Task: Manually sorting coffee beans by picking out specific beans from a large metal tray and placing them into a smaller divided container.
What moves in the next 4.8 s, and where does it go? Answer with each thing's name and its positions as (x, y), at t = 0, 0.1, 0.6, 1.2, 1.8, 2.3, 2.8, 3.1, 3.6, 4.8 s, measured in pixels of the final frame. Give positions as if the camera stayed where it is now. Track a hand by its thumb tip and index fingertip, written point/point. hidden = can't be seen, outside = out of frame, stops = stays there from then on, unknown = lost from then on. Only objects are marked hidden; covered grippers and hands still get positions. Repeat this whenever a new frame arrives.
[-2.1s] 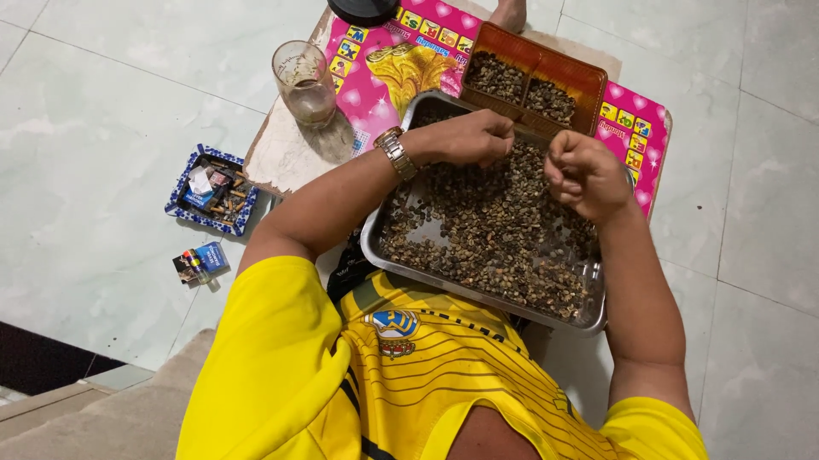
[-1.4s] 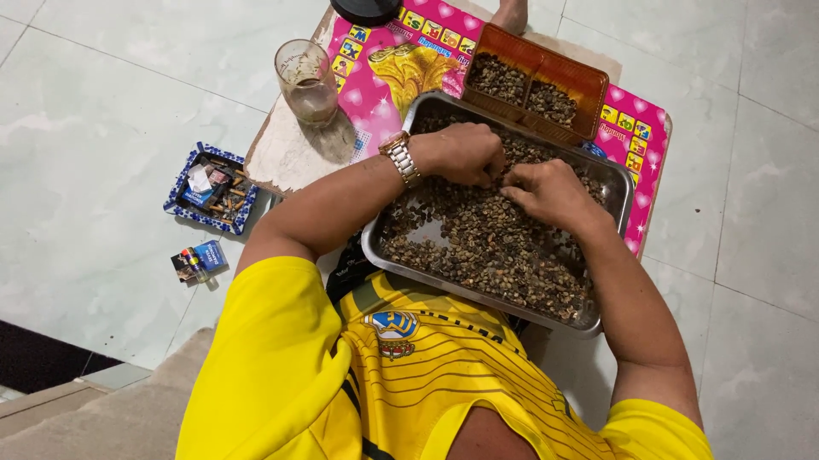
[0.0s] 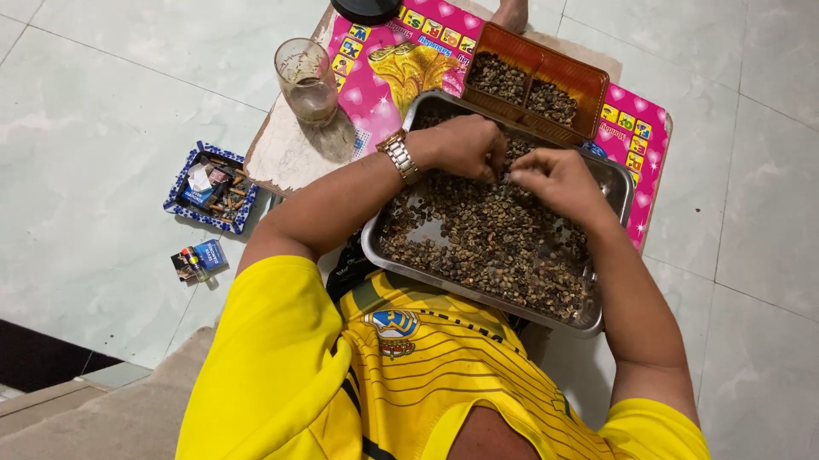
left hand: (494, 179)/(495, 172) (485, 185)/(490, 178) (495, 169)/(491, 176) (501, 173)/(502, 175) (485, 174)/(482, 183) (497, 157)/(491, 168) (488, 186)/(488, 185) (483, 189)/(484, 188) (507, 154)/(498, 161) (593, 24)/(589, 37)
right hand: (516, 180)/(515, 173) (509, 194)/(511, 178) (513, 186)/(512, 183) (544, 174)/(534, 169) (508, 197)/(507, 192) (532, 160)/(525, 163) (507, 196)/(512, 177) (504, 194)/(500, 190) (544, 166)/(537, 165) (506, 194)/(506, 191)

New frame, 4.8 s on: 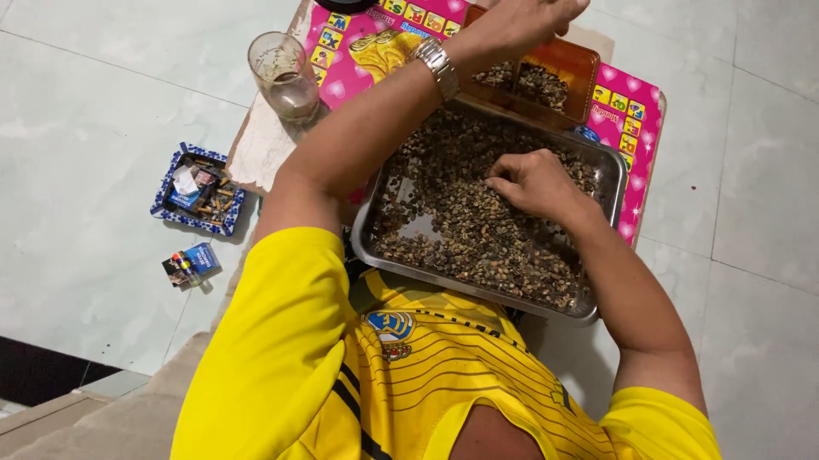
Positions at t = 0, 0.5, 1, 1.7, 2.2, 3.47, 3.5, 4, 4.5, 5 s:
small bunch of coffee beans: hidden hidden hidden hidden (497, 159) (543, 101) (542, 101) (559, 89) hidden hidden
left hand: (580, 1)/(577, 15) (496, 156)/(491, 158) (488, 176)/(480, 169) (481, 178)/(481, 170) (501, 152)/(503, 155) (482, 148)/(481, 147) (482, 149)/(480, 147) (475, 163)/(472, 157) (465, 180)/(459, 172) (470, 153)/(462, 159)
right hand: (497, 184)/(497, 180) (502, 169)/(502, 172) (535, 62)/(524, 65) (487, 194)/(502, 163) (502, 163)/(501, 163) (547, 109)/(541, 99) (547, 107)/(540, 97) (563, 99)/(562, 87) (493, 195)/(495, 181) (494, 169)/(491, 167)

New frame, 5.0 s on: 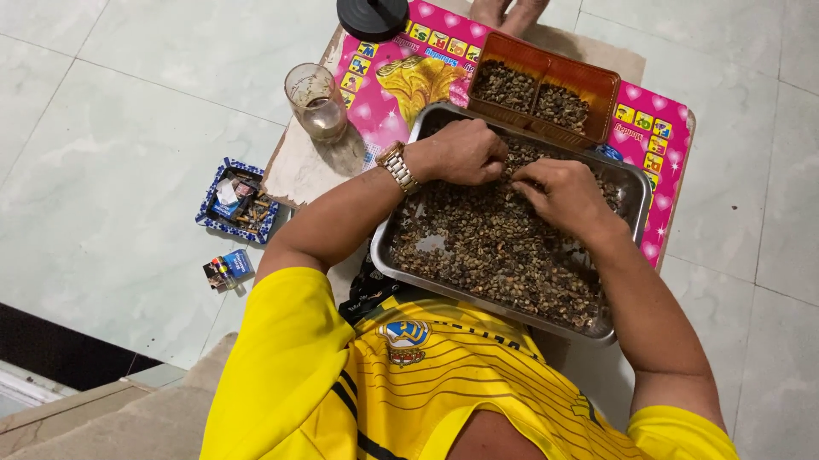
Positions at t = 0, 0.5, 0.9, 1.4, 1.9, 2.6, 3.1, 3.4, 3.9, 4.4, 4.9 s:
left hand: (496, 165)/(489, 171) (534, 83)/(524, 97) (500, 145)/(495, 146) (474, 227)/(482, 207) (518, 174)/(516, 174) (496, 177)/(496, 180) (522, 98)/(514, 103) (497, 181)/(498, 170) (485, 176)/(483, 174) (497, 163)/(499, 161) (493, 162)/(492, 170)
right hand: (520, 181)/(518, 180) (526, 183)/(524, 172) (579, 100)/(575, 101) (514, 215)/(526, 194) (528, 184)/(528, 183) (526, 189)/(526, 186) (535, 171)/(535, 168) (592, 76)/(592, 74) (535, 170)/(534, 154) (523, 185)/(525, 183) (538, 158)/(538, 152)

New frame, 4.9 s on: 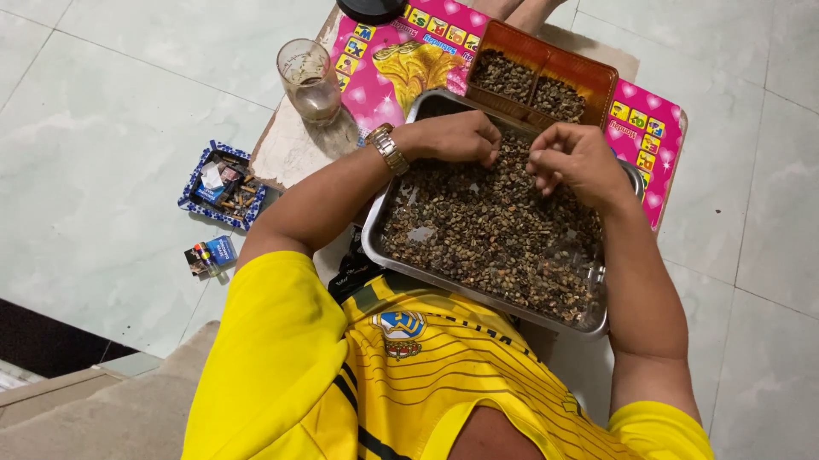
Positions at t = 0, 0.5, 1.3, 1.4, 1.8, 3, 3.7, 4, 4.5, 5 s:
left hand: (489, 158)/(487, 166) (484, 169)/(478, 172) (488, 161)/(486, 166) (489, 161)/(487, 167) (478, 149)/(486, 157) (539, 112)/(513, 125) (517, 137)/(512, 142) (477, 165)/(480, 156) (472, 208)/(481, 193) (503, 166)/(505, 171)
right hand: (534, 156)/(534, 149) (517, 189)/(516, 171) (509, 188)/(514, 187) (510, 179)/(513, 177) (548, 145)/(537, 138) (511, 165)/(511, 171) (528, 162)/(520, 169) (560, 57)/(549, 58) (516, 212)/(519, 188) (527, 176)/(528, 175)

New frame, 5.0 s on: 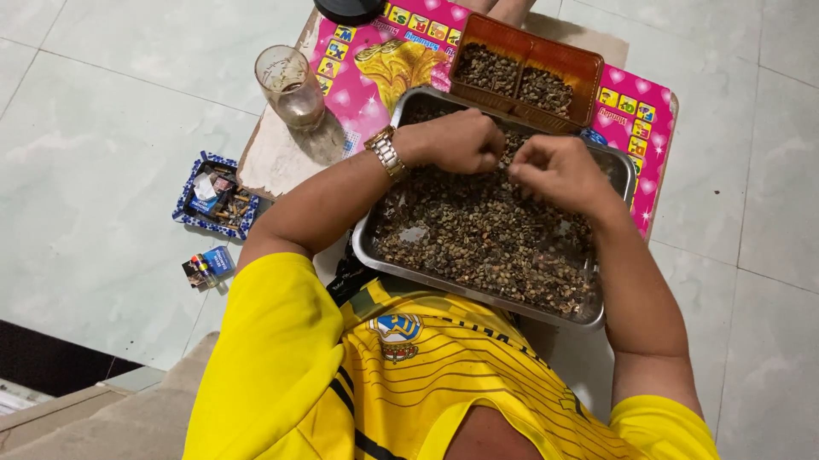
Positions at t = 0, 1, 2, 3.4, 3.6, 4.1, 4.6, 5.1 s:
left hand: (491, 164)/(494, 168) (489, 167)/(483, 172) (566, 49)/(557, 43) (473, 177)/(475, 183) (471, 184)/(474, 185) (476, 183)/(479, 185) (478, 179)/(480, 186) (482, 174)/(482, 149)
right hand: (516, 172)/(517, 171) (503, 186)/(507, 187) (499, 207)/(500, 177) (541, 54)/(547, 75) (503, 102)/(499, 117) outside (578, 409)/(619, 392) (516, 195)/(517, 167)

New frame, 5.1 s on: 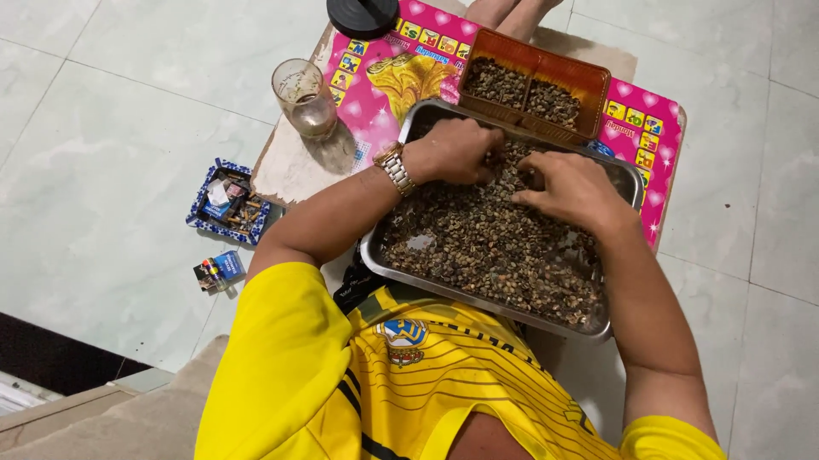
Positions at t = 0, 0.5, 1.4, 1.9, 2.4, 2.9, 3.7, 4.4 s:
left hand: (488, 178)/(489, 154) (499, 171)/(498, 172) (495, 187)/(498, 173) (494, 177)/(490, 180) (521, 86)/(521, 98) (496, 179)/(502, 173) (491, 189)/(487, 184) (526, 111)/(533, 99)
right hand: (522, 199)/(523, 171) (519, 188)/(515, 181) (519, 186)/(526, 181) (529, 178)/(523, 171) (534, 178)/(520, 170) (536, 176)/(524, 176) (555, 85)/(560, 61) (509, 199)/(510, 186)

